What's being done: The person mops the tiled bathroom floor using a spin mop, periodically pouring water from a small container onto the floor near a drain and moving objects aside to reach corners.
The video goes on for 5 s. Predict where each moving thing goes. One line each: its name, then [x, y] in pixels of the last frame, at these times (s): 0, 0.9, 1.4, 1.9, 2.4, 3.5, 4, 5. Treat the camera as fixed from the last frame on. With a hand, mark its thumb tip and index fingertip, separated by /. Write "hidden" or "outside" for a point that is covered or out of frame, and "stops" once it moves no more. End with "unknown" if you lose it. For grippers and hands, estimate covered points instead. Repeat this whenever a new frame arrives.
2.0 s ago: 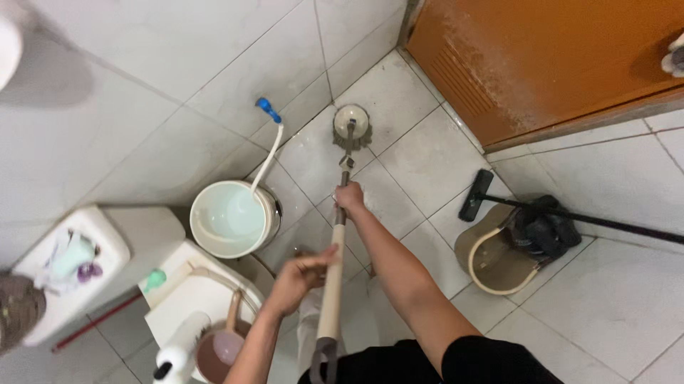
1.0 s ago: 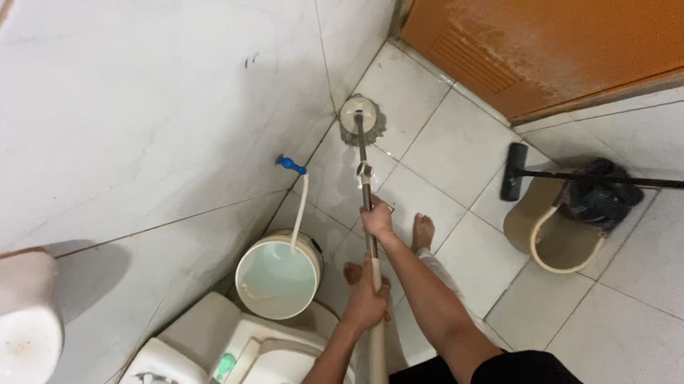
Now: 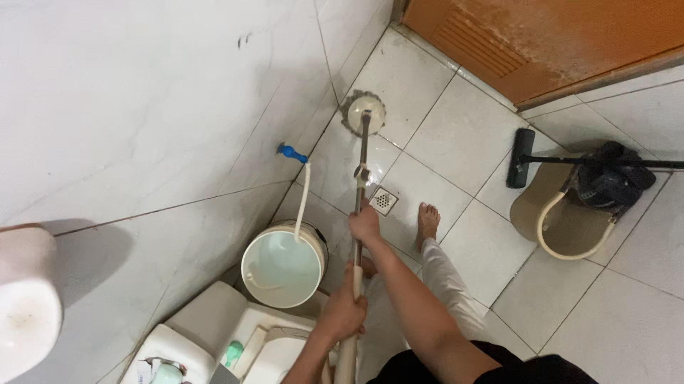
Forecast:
spin mop with round head and beige grip: [359, 203] [379, 152] [376, 152] [356, 191] [385, 134] [365, 167] [385, 156] [395, 146]
left hand: [361, 301]/[345, 263] [385, 219]/[366, 192] [375, 221]/[360, 198] [363, 263]/[347, 243] [387, 195]/[373, 175] [365, 235]/[352, 209] [379, 225]/[372, 195] [386, 209]/[377, 186]
right hand: [355, 216]/[365, 201] [375, 163]/[384, 145] [367, 158]/[377, 154] [352, 201]/[363, 182] [381, 143]/[391, 132] [360, 174]/[371, 158] [378, 160]/[391, 148] [385, 154]/[403, 134]

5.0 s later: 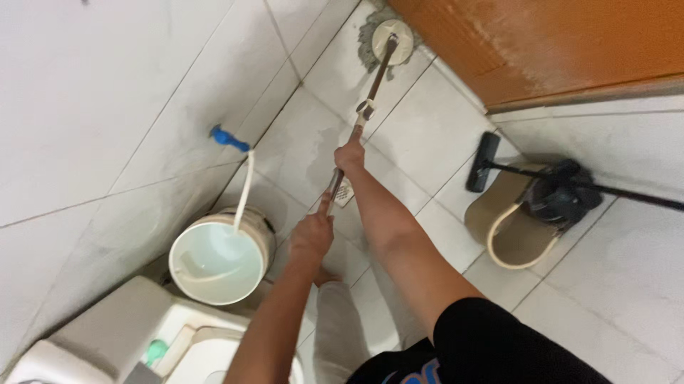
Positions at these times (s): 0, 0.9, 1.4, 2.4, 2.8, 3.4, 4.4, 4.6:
spin mop with round head and beige grip: [352, 144] [294, 187] [347, 142] [305, 211] [361, 144] [342, 220] [369, 158] [373, 153]
left hand: [332, 219]/[325, 191] [254, 269]/[252, 237] [319, 219]/[314, 190] [272, 297]/[267, 266] [340, 223]/[335, 192] [320, 327]/[315, 277] [344, 238]/[339, 207] [344, 231]/[339, 201]
right hand: [341, 150]/[364, 128] [284, 192]/[309, 173] [335, 147]/[359, 126] [294, 217]/[319, 194] [345, 150]/[368, 132] [329, 214]/[349, 192] [355, 164]/[377, 145] [359, 156]/[381, 138]

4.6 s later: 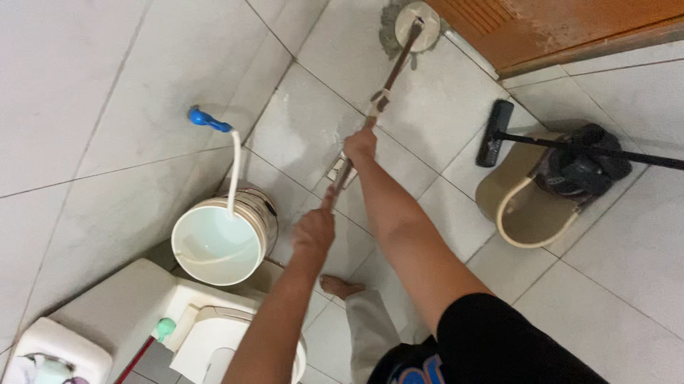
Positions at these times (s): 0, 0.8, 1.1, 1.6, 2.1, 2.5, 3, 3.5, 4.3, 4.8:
spin mop with round head and beige grip: [363, 133] [321, 238] [340, 201] [379, 140] [361, 239] [346, 239] [395, 165] [375, 203] [361, 170] [371, 159]
left hand: [332, 216]/[326, 185] [289, 332]/[286, 299] [304, 289]/[303, 255] [340, 221]/[339, 186] [332, 333]/[329, 296] [304, 324]/[307, 292] [357, 248]/[353, 215] [346, 295]/[339, 265] [322, 254]/[322, 225] [333, 243]/[342, 210]
right hand: [352, 137]/[375, 117] [310, 240]/[332, 218] [328, 200]/[351, 177] [364, 147]/[391, 127] [352, 240]/[373, 217] [334, 239]/[359, 218] [382, 172]/[407, 150] [359, 206]/[385, 183] [347, 170]/[375, 148] [359, 158]/[381, 143]

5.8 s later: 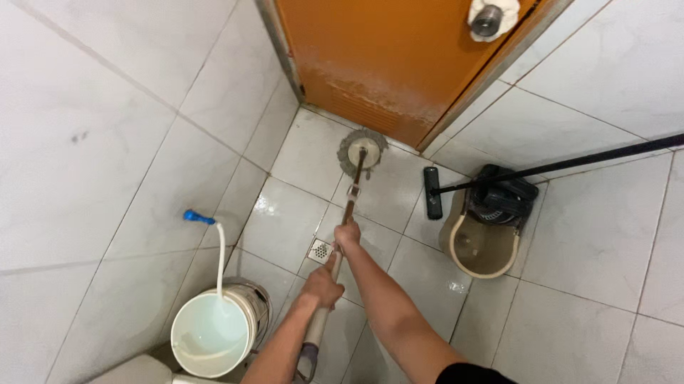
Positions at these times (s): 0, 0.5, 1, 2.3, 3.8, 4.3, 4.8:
spin mop with round head and beige grip: [346, 220] [359, 219] [359, 206] [333, 284] [334, 218] [326, 314] [339, 250]
left hand: [336, 290]/[331, 255] [365, 246]/[363, 233] [373, 237]/[373, 244] [350, 320]/[345, 316] [343, 239]/[341, 220] [335, 342]/[329, 326] [344, 279]/[343, 262]
right hand: [341, 229]/[344, 218] [361, 232]/[356, 237] [340, 265]/[361, 259] outside [281, 295]/[301, 283] outside [288, 341]/[301, 327]

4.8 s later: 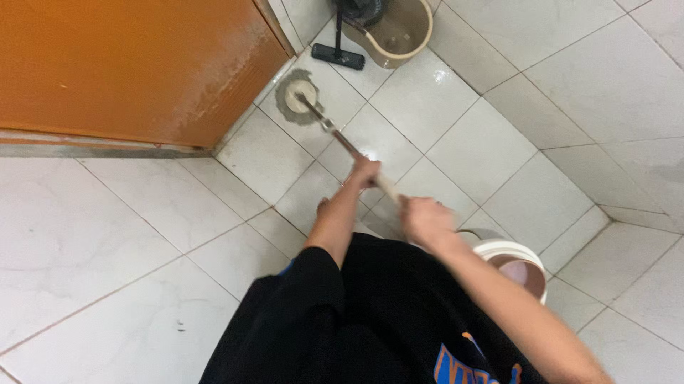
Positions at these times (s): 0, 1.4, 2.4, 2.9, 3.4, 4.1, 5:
spin mop with round head and beige grip: [355, 153] [336, 126] [359, 129] [425, 147] [396, 131] [414, 157] [389, 127]
left hand: [383, 160]/[370, 157] [354, 130]/[347, 135] [383, 136]/[379, 140] [456, 151]/[423, 156] [412, 133]/[410, 141] [445, 164]/[417, 163] [419, 138]/[396, 139]
right hand: [407, 210]/[402, 198] [375, 179]/[376, 174] [410, 184]/[411, 172] [504, 206]/[505, 188] [455, 173]/[453, 162] [478, 219]/[484, 205] [447, 177]/[451, 165]

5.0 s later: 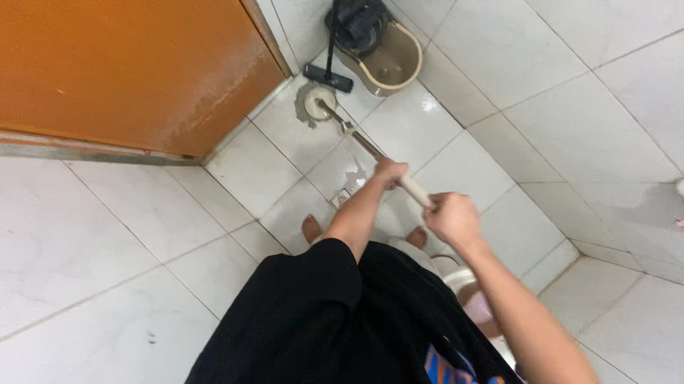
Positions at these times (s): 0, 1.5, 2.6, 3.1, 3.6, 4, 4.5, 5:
spin mop with round head and beige grip: [377, 156] [351, 139] [348, 81] [288, 45] [290, 61] [234, 70] [213, 140] [200, 172]
black long-handled floor brush: [333, 30] [333, 30] [333, 30] [333, 30] outside outside [106, 4] [69, 114]
left hand: [405, 167]/[384, 165] [373, 143]/[361, 140] [374, 82]/[363, 64] [290, 27]/[276, 31] [288, 56]/[279, 59] [231, 72]/[225, 74] [204, 135]/[201, 139] [196, 164]/[189, 165]
right hand: [427, 209]/[431, 198] [399, 186]/[403, 178] [420, 50]/[410, 42] outside outside outside [114, 22]/[122, 9] [49, 119]/[54, 106]

